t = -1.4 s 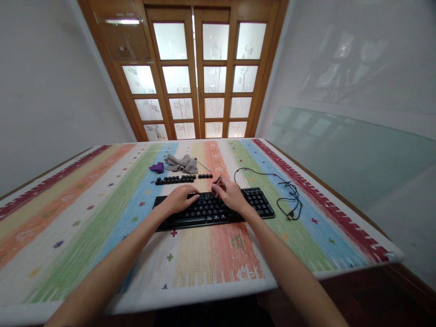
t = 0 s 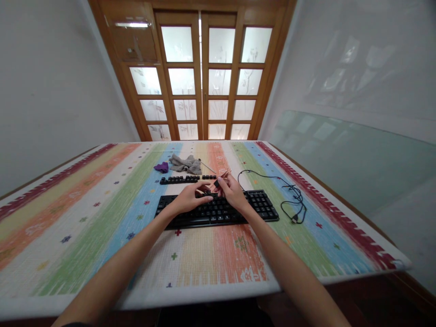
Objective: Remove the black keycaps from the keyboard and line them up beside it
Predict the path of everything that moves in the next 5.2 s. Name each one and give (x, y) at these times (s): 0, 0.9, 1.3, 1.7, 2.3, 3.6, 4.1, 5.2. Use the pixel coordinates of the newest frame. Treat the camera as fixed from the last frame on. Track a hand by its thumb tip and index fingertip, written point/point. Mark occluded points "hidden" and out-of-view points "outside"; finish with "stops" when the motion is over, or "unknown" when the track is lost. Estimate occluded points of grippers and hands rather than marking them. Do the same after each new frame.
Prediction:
black keycap: hidden (209, 193) (199, 185) (199, 185) (198, 181) stops
left hand: (212, 199)/(213, 185) (214, 201)/(212, 191) (204, 188)/(204, 185) (201, 189)/(202, 190) (201, 184)/(200, 185) (199, 183)/(200, 179) stops
right hand: (218, 177)/(218, 181) (214, 185)/(213, 188) (220, 180)/(221, 185) (220, 179)/(221, 185) (220, 180)/(220, 185) (220, 183)/(223, 186) stops

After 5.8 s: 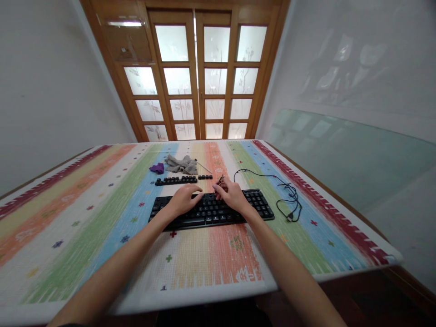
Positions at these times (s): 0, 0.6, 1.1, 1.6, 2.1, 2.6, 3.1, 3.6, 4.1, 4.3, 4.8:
black keycap prying tool: (219, 183) (213, 184) (219, 179) (222, 178) (228, 177) (230, 176) (229, 176) (229, 177) (228, 177) (227, 178) (229, 181)
black keycap: hidden hidden hidden (201, 194) (202, 194) (202, 186) (201, 185) (199, 182) stops
left hand: (202, 193)/(203, 194) (207, 206)/(209, 202) (207, 204)/(208, 199) (205, 200)/(207, 189) (205, 198)/(207, 197) (199, 188)/(204, 189) (198, 187)/(203, 186) (199, 185)/(201, 186) (200, 181)/(200, 183) (200, 181)/(200, 182) (196, 181)/(198, 180)
right hand: (212, 186)/(217, 188) (207, 186)/(209, 189) (214, 177)/(218, 183) (219, 177)/(220, 179) (226, 173)/(227, 177) (227, 173)/(227, 177) (227, 173)/(227, 177) (226, 173)/(226, 177) (225, 174)/(225, 179) (223, 176)/(224, 180) (224, 180)/(227, 183)

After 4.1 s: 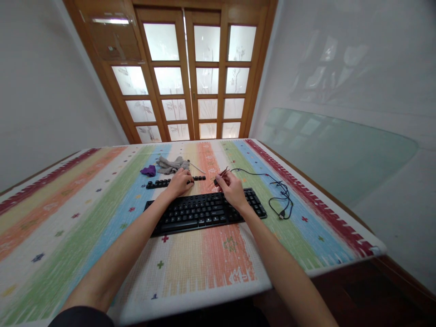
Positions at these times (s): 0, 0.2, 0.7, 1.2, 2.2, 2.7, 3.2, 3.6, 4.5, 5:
black keycap prying tool: (219, 178) (218, 179) (221, 182) (214, 186) (218, 178) (213, 184) (215, 182) stops
black keycap: hidden hidden hidden hidden (210, 193) (206, 196) (204, 193) (203, 190) (196, 188) (195, 183)
left hand: (193, 183)/(193, 185) (193, 183)/(193, 184) (189, 183)/(190, 182) (199, 202)/(202, 202) (200, 200)/(201, 194) (208, 204)/(209, 193) (206, 197)/(206, 192) (204, 193)/(204, 189) (197, 191)/(197, 191) (197, 185)/(197, 187)
right hand: (216, 176)/(217, 180) (215, 177)/(216, 181) (215, 181)/(219, 184) (207, 189)/(211, 191) (214, 175)/(218, 181) (211, 184)/(211, 186) (213, 179)/(212, 182) (215, 176)/(215, 180) (214, 176)/(217, 182) (213, 177)/(216, 184)

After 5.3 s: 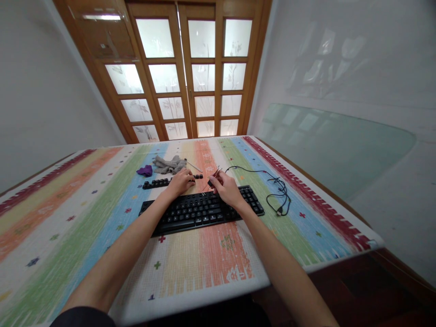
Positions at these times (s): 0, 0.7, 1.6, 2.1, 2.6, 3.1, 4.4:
left hand: (194, 183)/(195, 184) (193, 183)/(193, 181) (194, 182)/(192, 179) (189, 182)/(189, 181) (188, 182)/(189, 182) (193, 182)/(194, 180) (181, 193)/(182, 194)

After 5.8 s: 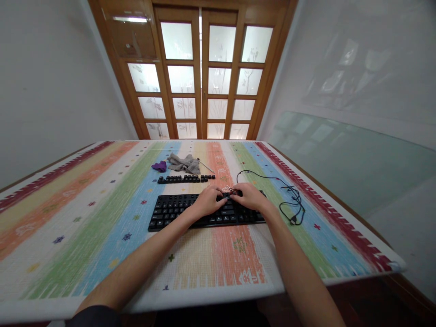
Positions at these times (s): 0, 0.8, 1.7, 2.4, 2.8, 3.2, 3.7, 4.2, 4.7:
black keycap prying tool: (230, 193) (227, 195) (228, 196) (228, 197) (228, 197) (230, 195) (229, 190) (221, 182) (220, 179)
black keycap: hidden hidden hidden hidden hidden (226, 194) (224, 191) (214, 184) (213, 181)
left hand: (227, 200)/(225, 201) (226, 199)/(225, 200) (225, 199)/(225, 199) (226, 199)/(226, 198) (226, 199)/(226, 197) (226, 195)/(225, 195) (218, 192)/(217, 191) (159, 181)/(159, 179) (151, 183)/(152, 179)
right hand: (232, 196)/(232, 199) (230, 199)/(228, 199) (231, 199)/(229, 202) (231, 199)/(230, 203) (231, 198)/(230, 203) (231, 196)/(230, 200) (223, 193)/(222, 192) (217, 185)/(219, 186) (215, 182)/(218, 184)

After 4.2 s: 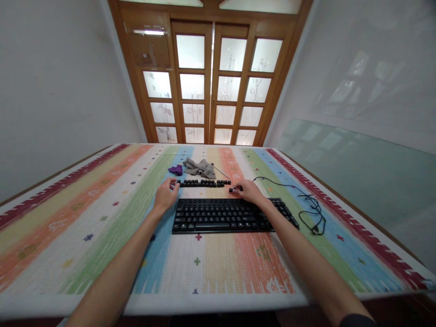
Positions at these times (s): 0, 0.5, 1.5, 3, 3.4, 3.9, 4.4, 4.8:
black keycap prying tool: (238, 188) (236, 185) (235, 182) (194, 193) (187, 193) (185, 204) (180, 206) (180, 206)
left hand: (179, 185)/(179, 182) (170, 186)/(170, 183) (172, 187)/(172, 183) (180, 194)/(175, 197) (179, 202)/(175, 204) (181, 214)/(177, 211) stops
right hand: (233, 191)/(235, 192) (231, 188)/(234, 190) (230, 187)/(230, 181) (190, 193)/(191, 195) (182, 192)/(183, 197) (182, 211)/(186, 208) stops

